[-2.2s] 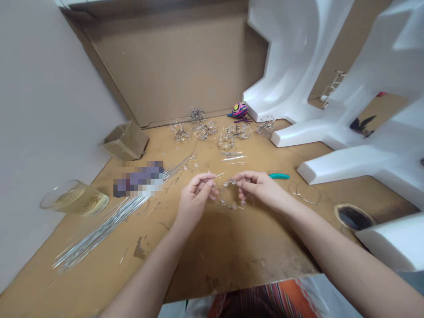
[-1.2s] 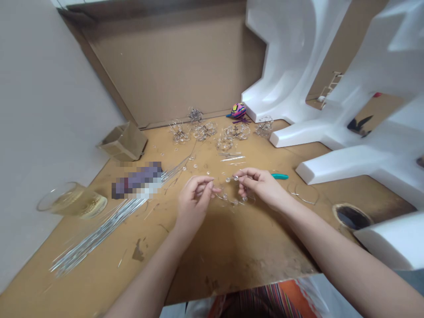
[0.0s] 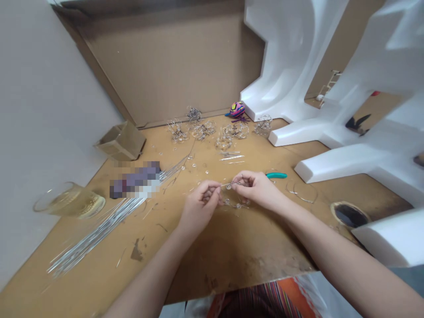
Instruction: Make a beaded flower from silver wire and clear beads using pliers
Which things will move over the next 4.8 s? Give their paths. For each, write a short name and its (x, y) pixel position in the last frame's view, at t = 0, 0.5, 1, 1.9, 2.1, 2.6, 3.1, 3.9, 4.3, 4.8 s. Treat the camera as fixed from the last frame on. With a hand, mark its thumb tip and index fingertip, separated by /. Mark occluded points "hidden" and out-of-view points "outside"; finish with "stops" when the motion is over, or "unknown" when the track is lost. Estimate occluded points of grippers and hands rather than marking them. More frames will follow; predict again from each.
beaded silver wire ring: (233, 195) (236, 195) (234, 198) (234, 205) (235, 205) (230, 200) (233, 194) (238, 190) stops
left hand: (221, 190)/(221, 189) (223, 194)/(228, 190) (221, 197)/(229, 194) (229, 198)/(228, 200) (230, 196)/(228, 197) (215, 184)/(213, 182) (214, 182)/(213, 181) (222, 187)/(226, 185) stops
right hand: (233, 189)/(234, 189) (240, 193)/(238, 191) (236, 195)/(235, 193) (236, 192)/(232, 197) (231, 193)/(233, 196) (233, 183)/(233, 192) (236, 175)/(236, 178) (240, 169)/(240, 172) stops

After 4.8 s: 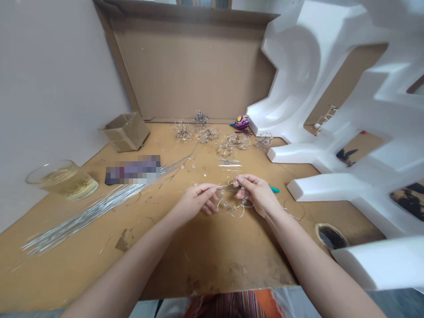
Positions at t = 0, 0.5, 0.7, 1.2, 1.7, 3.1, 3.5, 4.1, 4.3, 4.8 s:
beaded silver wire ring: (233, 198) (233, 198) (232, 198) (233, 198) (232, 198) (229, 198) (225, 204) (220, 205) stops
left hand: (219, 189)/(222, 190) (219, 189)/(221, 190) (219, 189)/(221, 190) (219, 189)/(221, 190) (219, 189)/(221, 190) (216, 186)/(221, 191) (217, 187)/(217, 184) (216, 185)/(218, 191) stops
right hand: (238, 178)/(237, 180) (236, 178)/(235, 180) (236, 178)/(236, 181) (236, 178)/(235, 181) (236, 179)/(235, 181) (235, 179)/(234, 182) (231, 183)/(229, 185) (225, 189)/(224, 191) (225, 189)/(224, 191) (223, 191)/(222, 195)

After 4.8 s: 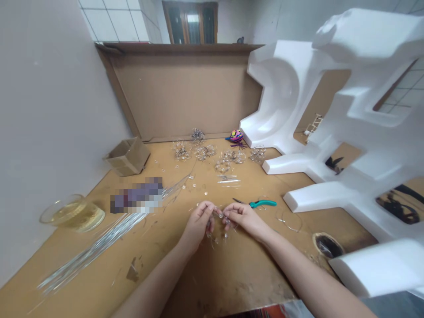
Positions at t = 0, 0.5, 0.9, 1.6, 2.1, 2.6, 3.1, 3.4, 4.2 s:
beaded silver wire ring: (221, 226) (220, 227) (220, 228) (218, 230) (219, 228) (221, 233) (223, 237) stops
teal-handled needle-nose pliers: (254, 205) (254, 205) (254, 205) (251, 208) (265, 200) (260, 220) (260, 222) (261, 225) (265, 233)
left hand: (215, 205)/(217, 213) (213, 205)/(217, 213) (219, 209)/(219, 215) (210, 204)/(216, 211) (212, 206)/(217, 215) (218, 212)/(221, 220) (220, 215)/(223, 224) (219, 215)/(223, 223) (218, 213)/(223, 219)
right hand: (224, 212)/(224, 215) (223, 217)/(224, 220) (221, 217)/(223, 221) (266, 229)/(259, 202) (275, 214)/(265, 203) (282, 226)/(264, 216) (281, 229)/(263, 220) (286, 235)/(269, 231) (288, 246)/(283, 244)

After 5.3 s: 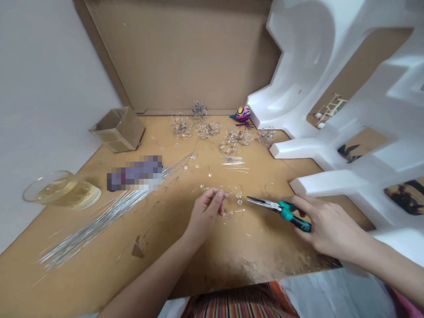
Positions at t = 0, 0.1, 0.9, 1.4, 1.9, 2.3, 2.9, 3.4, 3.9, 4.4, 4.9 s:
teal-handled needle-nose pliers: (283, 209) (274, 210) (262, 209) (258, 208) (258, 209) (257, 208) (257, 210) (266, 207) (262, 208) (263, 208) (258, 212)
right hand: (295, 220)/(285, 207) (286, 220)/(279, 207) (269, 217)/(265, 202) (265, 216)/(263, 201) (271, 213)/(263, 201) (264, 216)/(262, 199) (263, 216)/(263, 204) (270, 212)/(269, 200) (266, 214)/(265, 201) (268, 215)/(266, 200) (263, 220)/(262, 205)

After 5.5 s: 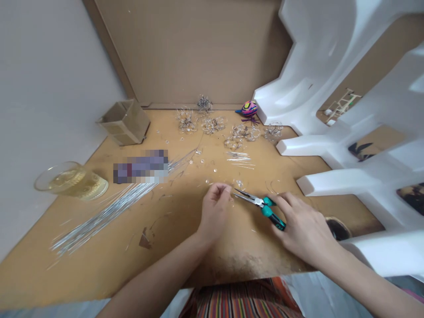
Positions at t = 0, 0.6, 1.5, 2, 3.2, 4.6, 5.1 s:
beaded silver wire ring: (233, 191) (225, 188) (237, 198) (239, 196) (237, 199) (239, 205) (237, 206)
teal-handled needle-nose pliers: (265, 206) (277, 196) (293, 184) stops
left hand: (228, 187)/(229, 192) (217, 179)/(218, 181) (227, 184)/(231, 191) (228, 186)/(227, 185) (227, 190)/(232, 184) (228, 186)/(231, 182) (225, 191)/(227, 189)
right hand: (273, 217)/(269, 199) (275, 204)/(276, 191) (245, 187)/(238, 182) (245, 184)/(244, 187) (243, 195)/(234, 186) (242, 188)/(236, 190) (241, 189)/(235, 186)

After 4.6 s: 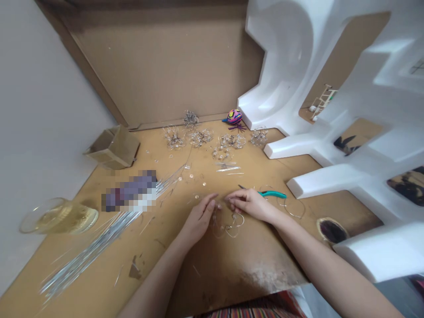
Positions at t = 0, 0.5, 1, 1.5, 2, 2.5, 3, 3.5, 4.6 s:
teal-handled needle-nose pliers: (265, 194) (265, 194) (265, 194) (265, 194) (265, 194) (265, 194) (265, 194) (265, 194) (257, 203)
left hand: (215, 202)/(219, 195) (214, 206)/(217, 203) (210, 204)/(213, 206) (213, 208)/(216, 209) (211, 206)/(215, 206) (223, 193)/(224, 198) (229, 199)/(225, 203) (229, 206)/(227, 208) (234, 206)/(230, 210)
right hand: (229, 202)/(224, 203) (229, 202)/(223, 199) (248, 172)/(244, 171) (228, 172)/(228, 166) (237, 172)/(235, 169) (236, 192)/(232, 194) (232, 204)/(231, 203) (236, 213)/(236, 211) (263, 220)/(260, 192)

